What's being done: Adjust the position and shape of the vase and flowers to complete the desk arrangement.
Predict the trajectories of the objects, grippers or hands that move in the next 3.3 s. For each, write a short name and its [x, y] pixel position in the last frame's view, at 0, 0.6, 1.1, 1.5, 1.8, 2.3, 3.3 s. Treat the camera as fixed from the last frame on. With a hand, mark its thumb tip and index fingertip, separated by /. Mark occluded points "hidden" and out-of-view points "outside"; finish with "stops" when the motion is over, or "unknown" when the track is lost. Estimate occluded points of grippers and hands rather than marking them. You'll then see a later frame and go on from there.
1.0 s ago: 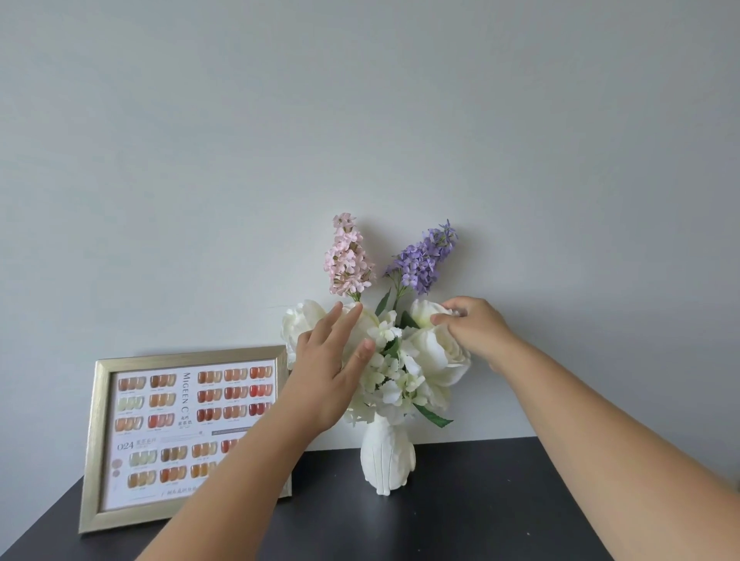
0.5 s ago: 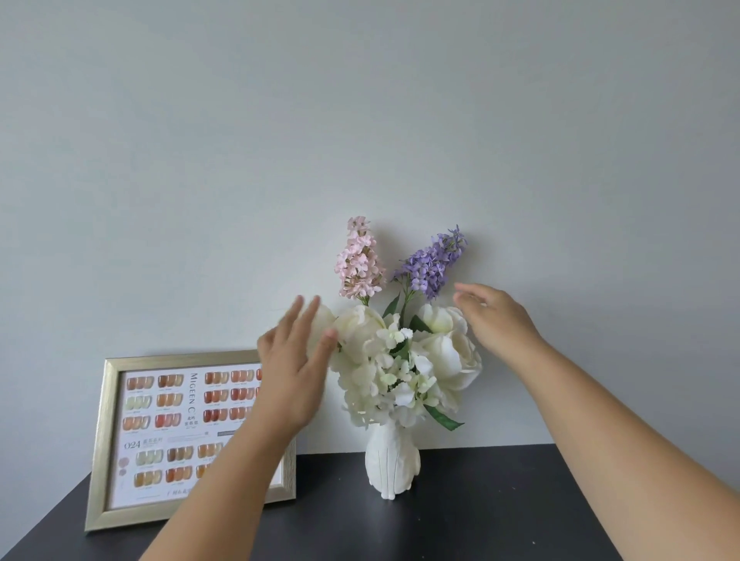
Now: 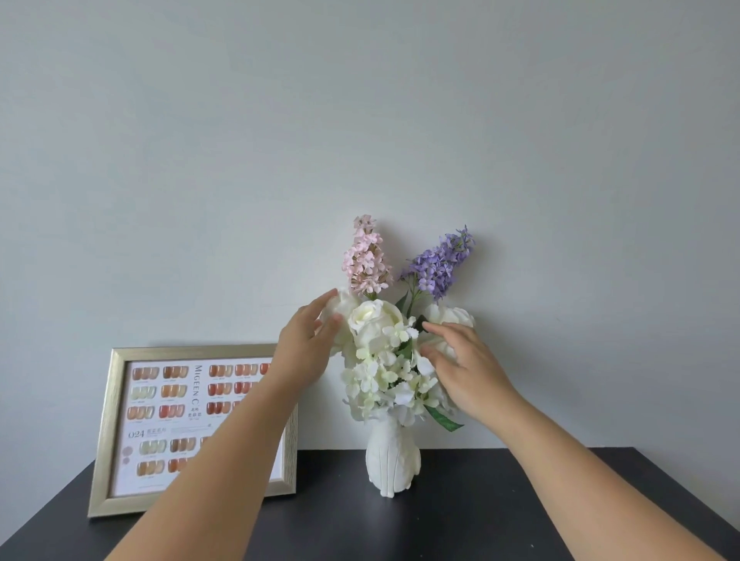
pink flower sprig: [367, 259] [367, 259] [377, 258] [391, 258] [394, 262] [383, 263] [386, 264]
purple flower sprig: [439, 265] [440, 261] [423, 253] [429, 253] [428, 259] [441, 265] [450, 272]
left hand: [339, 311]/[335, 288] [338, 298]/[345, 299] [377, 299]/[358, 305] [396, 302]/[373, 303] [399, 310]/[374, 307] [383, 300]/[371, 306] [325, 301]/[326, 294]
right hand: [423, 345]/[419, 321] [427, 304]/[417, 311] [401, 309]/[413, 306] [407, 310]/[416, 310] [415, 307]/[423, 306] [417, 305]/[425, 313] [478, 327]/[458, 316]

